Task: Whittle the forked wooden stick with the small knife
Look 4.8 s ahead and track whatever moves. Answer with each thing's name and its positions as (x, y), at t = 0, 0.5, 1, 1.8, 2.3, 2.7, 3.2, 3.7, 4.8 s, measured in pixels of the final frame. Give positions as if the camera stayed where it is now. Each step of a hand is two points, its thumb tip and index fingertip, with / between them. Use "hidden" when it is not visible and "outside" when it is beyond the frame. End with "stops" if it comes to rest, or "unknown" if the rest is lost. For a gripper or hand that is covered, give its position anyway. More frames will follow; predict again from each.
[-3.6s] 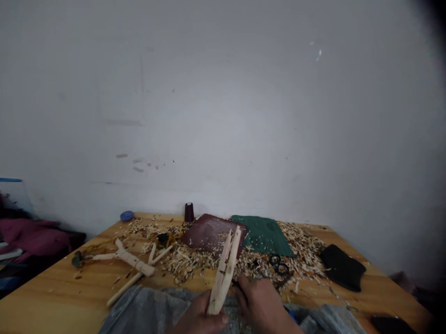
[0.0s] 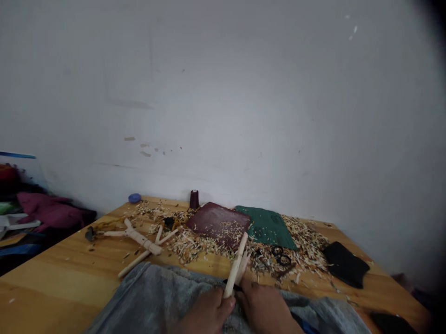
small dark knife: (238, 289) (239, 286) (242, 285) (239, 289) (244, 280) (241, 283) (238, 294) (245, 280) (243, 281)
left hand: (231, 294)/(230, 311) (231, 295)/(228, 313) (230, 296)/(228, 314) (230, 297)/(228, 313) (232, 296)/(229, 314) (231, 297)/(229, 315) (233, 299)/(231, 315) (230, 306)/(228, 316) (224, 307)/(223, 309)
right hand: (243, 296)/(241, 292) (246, 292)/(243, 285) (248, 289)/(243, 279) (244, 297)/(244, 295) (249, 287)/(247, 274) (247, 290)/(244, 281) (244, 300)/(243, 297) (251, 287)/(246, 276) (250, 286)/(245, 275)

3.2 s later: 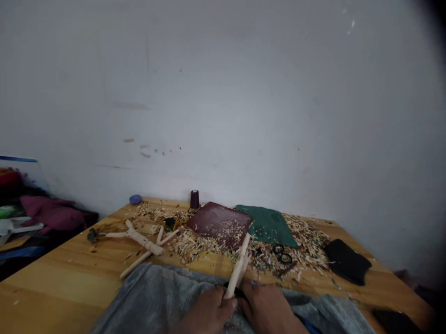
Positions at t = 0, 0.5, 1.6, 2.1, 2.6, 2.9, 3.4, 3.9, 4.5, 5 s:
small dark knife: (239, 292) (246, 279) (244, 279) (240, 287) (254, 270) (244, 287) (252, 272) (245, 281) stops
left hand: (234, 298)/(232, 314) (231, 305)/(229, 314) (225, 306)/(224, 307) (228, 312)/(227, 307) (231, 311)/(229, 305) (229, 310)/(228, 308) stops
right hand: (245, 298)/(244, 295) (252, 285)/(247, 274) (251, 285)/(245, 274) (245, 293)/(242, 290) (258, 275)/(258, 276) (250, 295)/(243, 282) (257, 280)/(254, 275) (251, 286)/(246, 275) (249, 293)/(244, 283) (251, 290)/(244, 276)

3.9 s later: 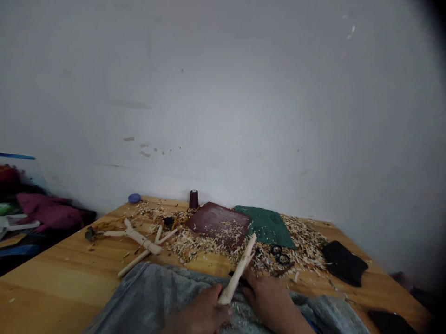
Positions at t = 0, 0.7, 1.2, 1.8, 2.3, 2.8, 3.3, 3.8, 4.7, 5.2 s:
small dark knife: (243, 281) (241, 286) (243, 284) (251, 272) (239, 288) (255, 262) (254, 261) (247, 273) (240, 285) (250, 269)
right hand: (249, 287)/(244, 276) (247, 294)/(242, 283) (249, 291)/(242, 276) (256, 279)/(254, 276) (246, 296)/(242, 288) (260, 269)/(262, 270) (260, 269)/(262, 270) (254, 280)/(252, 275) (246, 292)/(242, 279) (257, 277)/(258, 277)

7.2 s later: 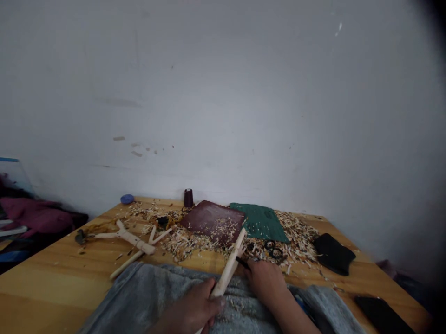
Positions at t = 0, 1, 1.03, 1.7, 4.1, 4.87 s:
forked wooden stick: (224, 279) (224, 279) (225, 280) (227, 282) (230, 278) (225, 265)
small dark knife: (243, 263) (233, 273) (233, 275) (234, 278) (244, 258) (247, 244)
left hand: (222, 300)/(219, 303) (223, 300)/(219, 302) (223, 301)/(219, 303) (223, 302)/(221, 302) (232, 298)/(233, 289) (222, 271)/(229, 287)
right hand: (249, 270)/(249, 270) (241, 277)/(237, 272) (239, 279)/(236, 273) (238, 277)/(236, 274) (249, 265)/(247, 265) (251, 252)/(251, 251)

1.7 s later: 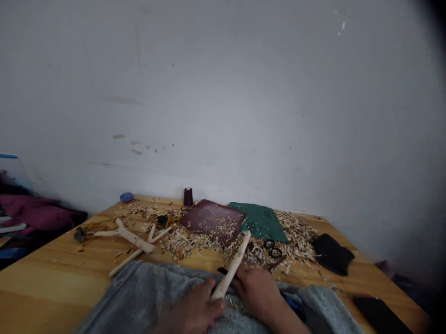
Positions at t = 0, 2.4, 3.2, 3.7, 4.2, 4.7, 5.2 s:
forked wooden stick: (226, 282) (229, 278) (224, 264) (224, 260) (223, 257) (222, 264) (224, 270)
small dark knife: (233, 277) (243, 258) (246, 244) (230, 249) (229, 265) (236, 252) (244, 247)
left hand: (222, 302)/(220, 302) (231, 298)/(232, 289) (221, 271)/(228, 286) unknown
right hand: (237, 276)/(235, 273) (248, 265)/(246, 264) (250, 252)/(251, 251) (235, 254)/(234, 255) (238, 270)/(234, 268) (239, 259)/(239, 258) (248, 251)/(249, 251)

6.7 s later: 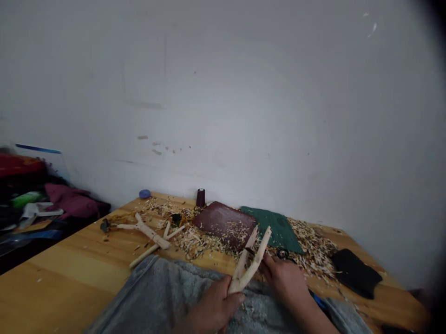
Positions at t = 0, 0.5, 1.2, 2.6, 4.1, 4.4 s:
forked wooden stick: (240, 279) (244, 282) (244, 282) (243, 282) (247, 288) (244, 287)
left hand: (240, 295)/(240, 295) (242, 299)/(238, 296) (240, 300)/(238, 292) (240, 298)/(239, 296) (242, 305)/(238, 293) (241, 304)/(238, 295)
right hand: (264, 264)/(263, 260) (266, 268)/(264, 265) (266, 268)/(264, 267) (264, 269)/(261, 267) (265, 261)/(259, 254) (259, 269)/(253, 263)

